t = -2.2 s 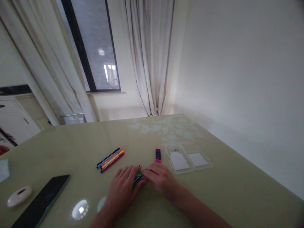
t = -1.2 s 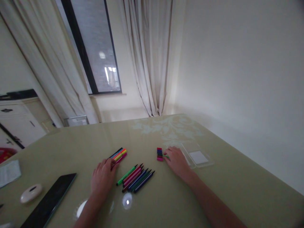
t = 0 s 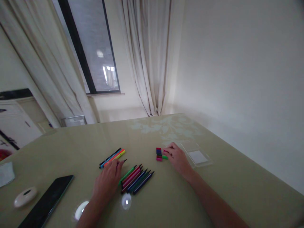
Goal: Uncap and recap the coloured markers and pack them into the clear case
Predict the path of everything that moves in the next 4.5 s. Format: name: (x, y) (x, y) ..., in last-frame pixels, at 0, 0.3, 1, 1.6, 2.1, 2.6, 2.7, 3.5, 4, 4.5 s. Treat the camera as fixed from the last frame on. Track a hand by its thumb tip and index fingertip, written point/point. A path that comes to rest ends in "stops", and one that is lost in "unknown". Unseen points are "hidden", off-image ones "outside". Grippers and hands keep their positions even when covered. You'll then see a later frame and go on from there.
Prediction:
magenta marker: (118, 164) (126, 168) (124, 173) stops
yellow marker: (117, 157) (117, 157) (117, 160) (139, 165) (143, 170) (121, 162) (121, 162) (123, 173) stops
orange marker: (114, 158) (114, 158) (114, 158) (114, 158) (114, 158) (114, 158) (114, 158) (114, 158) (139, 166) (139, 173)
yellow cap: (123, 152) (123, 152) (124, 154) (148, 164) (146, 169) (164, 149) (163, 151) stops
orange cap: (122, 151) (122, 151) (122, 151) (122, 151) (122, 151) (122, 151) (122, 151) (122, 152) (145, 166) (144, 173)
left hand: (121, 162)/(120, 167) (124, 165)/(124, 170) (111, 163)/(111, 164) (133, 167)/(134, 166) (140, 172)/(141, 174) (119, 164)/(121, 164) (120, 164)/(122, 164) (110, 162)/(111, 160) (135, 166)/(136, 167) (146, 176)/(140, 176)
right hand: (163, 151)/(162, 152) (164, 152)/(162, 152) (166, 153)/(163, 155) (150, 165)/(148, 162) (145, 171)/(146, 169) (167, 149)/(164, 148) (165, 152)/(162, 151) (168, 152)/(165, 154) (148, 167)/(145, 160) (146, 173)/(142, 170)

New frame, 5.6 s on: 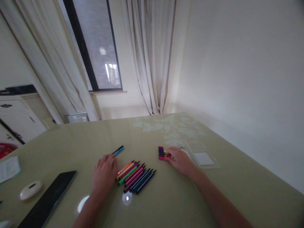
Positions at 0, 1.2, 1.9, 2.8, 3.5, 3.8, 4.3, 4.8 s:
light blue marker: (117, 153) (144, 169) (124, 165) hidden hidden (119, 170) (116, 172) (112, 174)
black marker: (116, 150) (116, 150) (116, 150) (140, 163) (139, 160) (116, 157) (127, 160) (128, 158)
dark purple marker: (146, 182) (146, 182) (146, 182) (146, 182) (146, 182) (146, 182) (146, 182) (145, 175)
dark green marker: (143, 181) (143, 181) (143, 181) (143, 181) (143, 181) (143, 181) (143, 181) (141, 175)
pink marker: (134, 177) (134, 177) (134, 177) (134, 177) (134, 177) (134, 177) (134, 177) (137, 170)
light blue cap: (122, 149) (149, 168) (167, 149) stops
black cap: (121, 147) (121, 147) (121, 147) (150, 162) (159, 159) (173, 150) (169, 161) (167, 160)
left hand: (116, 159)/(116, 158) (143, 170)/(141, 171) (119, 160)/(118, 161) (133, 162)/(134, 162) (129, 160)/(130, 160) (112, 156)/(112, 157) (129, 163)/(125, 159) (144, 175)/(133, 158)
right hand: (168, 157)/(167, 157) (148, 171)/(148, 168) (169, 149)/(166, 150) (154, 162)/(151, 162) (160, 157)/(157, 158) (171, 150)/(169, 152) (168, 163)/(167, 161) (168, 162)/(167, 161)

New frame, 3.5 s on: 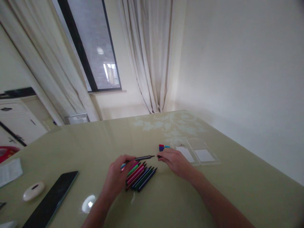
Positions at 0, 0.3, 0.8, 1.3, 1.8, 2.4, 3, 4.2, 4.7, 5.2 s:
light blue marker: hidden (120, 169) (117, 170) (114, 173) (111, 168) (116, 164) stops
black marker: (140, 158) (117, 156) (128, 159) (129, 157) (126, 154) (123, 155) stops
dark purple marker: (147, 180) (147, 180) (147, 180) (146, 173) (141, 169) (144, 172) (143, 167) (147, 168) (154, 186) (157, 191)
dark green marker: (144, 179) (144, 179) (144, 179) (143, 173) (137, 169) hidden hidden hidden (137, 172) (137, 172)
pink marker: (135, 175) (135, 175) (135, 175) (138, 168) (133, 165) hidden hidden hidden (128, 169) (128, 169)
black cap: (160, 156) (174, 148) (170, 158) (168, 158) hidden hidden hidden hidden hidden hidden
dark purple cap: (162, 150) (162, 150) (162, 150) (162, 150) (162, 150) (160, 150) (157, 161) (156, 165) (164, 179) (168, 184)
left hand: (130, 159)/(131, 159) (113, 156)/(113, 156) (131, 162)/(126, 158) (145, 173)/(134, 157) (139, 170)/(131, 155) (143, 173)/(142, 171) (144, 168)/(142, 168) (148, 169)/(147, 170) (154, 185)/(154, 186) (154, 184)/(153, 184)
right hand: (161, 155)/(158, 156) (172, 147)/(170, 149) (169, 161)/(168, 158) (169, 159)/(168, 159) (161, 156)/(163, 149) (155, 158)/(158, 150) (157, 155)/(154, 154) (152, 166)/(152, 167) (161, 150)/(161, 153) (167, 151)/(162, 147)

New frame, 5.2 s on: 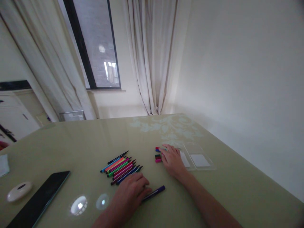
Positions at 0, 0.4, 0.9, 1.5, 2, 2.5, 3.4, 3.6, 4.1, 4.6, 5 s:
dark green marker: (133, 174) (134, 173) (135, 174) (137, 169) (141, 169) (140, 171) (144, 193) stops
brown marker: (123, 175) hidden hidden hidden hidden hidden hidden hidden (130, 167) (138, 167) (140, 169)
dark green cap: (158, 156) (158, 156) (156, 160) (151, 159) (148, 166) (147, 169) (157, 184) stops
brown cap: (158, 158) (158, 158) hidden hidden hidden hidden (157, 162) (154, 163) (151, 164) (151, 161) (147, 165)
left hand: (148, 188)/(147, 188) (133, 174)/(132, 175) (134, 173)/(133, 175) (135, 170)/(135, 172) (138, 171)/(139, 169) (140, 170)/(142, 170) (140, 176)/(141, 179) (127, 168)/(129, 170) (129, 170)/(130, 170) (137, 168)/(137, 168) (139, 170)/(140, 169)
right hand: (163, 155)/(158, 150) (160, 157)/(155, 156) (153, 163)/(151, 157) (152, 159)/(148, 159) (148, 166)/(145, 167) (148, 168)/(145, 169) (156, 163)/(155, 163) (154, 164)/(152, 164) (151, 163)/(150, 165) (151, 162)/(147, 162) (147, 166)/(145, 165)

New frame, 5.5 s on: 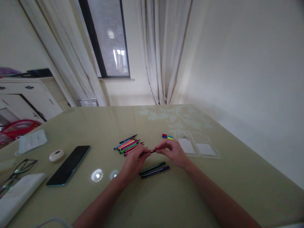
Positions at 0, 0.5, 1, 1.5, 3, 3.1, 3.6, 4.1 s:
dark blue marker: (143, 152) (143, 152) (143, 152) (142, 154) (148, 150) (148, 151) (146, 155) (143, 161)
brown marker: (149, 152) (150, 162) (145, 166) stops
dark blue cap: (164, 137) (164, 137) (164, 137) (162, 138) (154, 148) (154, 149) (153, 155) (154, 159)
brown cap: (154, 151) (159, 159) (156, 163) stops
left hand: (150, 152)/(150, 154) (152, 161)/(151, 164) (139, 148)/(137, 149) (142, 153)/(141, 154) (147, 151)/(146, 151) (147, 151)/(147, 152) (146, 156)/(145, 157) (135, 148)/(132, 151)
right hand: (155, 150)/(157, 149) (164, 143)/(163, 142) (163, 147)/(163, 146) (163, 140)/(161, 138) (154, 146)/(152, 147) (154, 147)/(153, 148) (160, 148)/(159, 145) (160, 147)/(159, 146)

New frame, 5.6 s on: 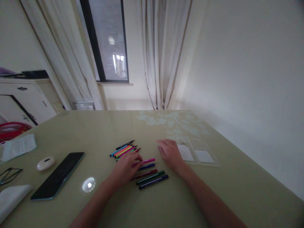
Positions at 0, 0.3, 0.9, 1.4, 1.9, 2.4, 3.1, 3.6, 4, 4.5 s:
black marker: (125, 144) (125, 144) (125, 144) (125, 144) (125, 144) (125, 144) (126, 144) (125, 146) (126, 146) (142, 150)
pink marker: (145, 162) (143, 169) stops
red marker: hidden (135, 151) (140, 154) (145, 155) (148, 156) (142, 159) (142, 167) stops
black cap: hidden hidden hidden hidden hidden (169, 153) (165, 153) (163, 154) (163, 154) (161, 149)
red cap: (162, 143) (160, 144) (154, 150) (154, 152) (155, 153) (149, 157) (153, 163) stops
left hand: (143, 162)/(142, 164) (136, 156)/(137, 158) (136, 155)/(136, 156) (141, 157)/(142, 157) (144, 157)/(146, 157) (139, 159)/(140, 161) (120, 146)/(122, 146) (118, 147)/(118, 148) (120, 148)/(121, 148) (137, 150)/(137, 147)
right hand: (159, 147)/(155, 145) (163, 147)/(159, 144) (155, 150)/(155, 151) (153, 152)/(152, 152) (155, 151)/(154, 152) (169, 142)/(168, 142) (164, 154)/(164, 154) (163, 154)/(163, 155) (163, 155)/(163, 154) (159, 149)/(158, 149)

